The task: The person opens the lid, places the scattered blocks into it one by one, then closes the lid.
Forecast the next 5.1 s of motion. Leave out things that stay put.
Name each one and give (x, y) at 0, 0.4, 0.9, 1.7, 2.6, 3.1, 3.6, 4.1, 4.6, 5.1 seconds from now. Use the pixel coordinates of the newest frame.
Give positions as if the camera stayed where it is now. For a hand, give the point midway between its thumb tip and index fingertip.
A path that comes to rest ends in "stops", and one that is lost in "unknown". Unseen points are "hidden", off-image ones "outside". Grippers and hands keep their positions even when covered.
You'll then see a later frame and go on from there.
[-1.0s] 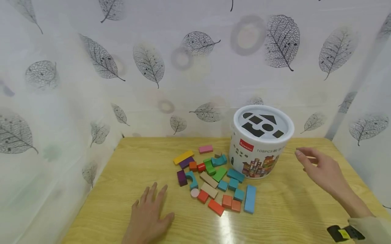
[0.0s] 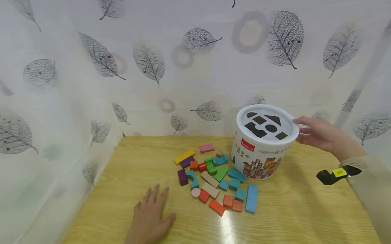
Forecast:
white toy block bucket: (261, 149) (261, 149) (262, 150) (263, 150) (263, 149) (264, 151) (263, 150) (251, 138) (221, 140) (182, 151)
white lid with shape cutouts: (267, 124) (267, 124) (267, 124) (267, 124) (267, 124) (267, 124) (267, 127) (254, 116) (223, 115) (178, 128)
left hand: (172, 201) (173, 201) (173, 201) (194, 186) (235, 150) (244, 147) (248, 145) (237, 137) (206, 139) (168, 154)

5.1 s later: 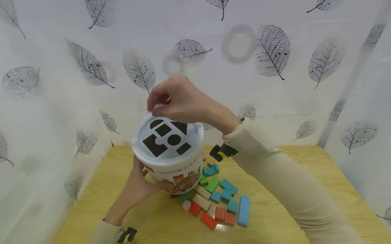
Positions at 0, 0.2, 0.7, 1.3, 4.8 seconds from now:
white toy block bucket: (172, 161) (155, 167) (131, 186) stops
white lid with shape cutouts: (167, 137) (149, 143) (123, 162) (124, 165) (122, 166)
left hand: (158, 164) (142, 172) (118, 191) (121, 192) (122, 197)
right hand: (152, 113) (133, 119) (105, 140) (107, 147) (141, 143)

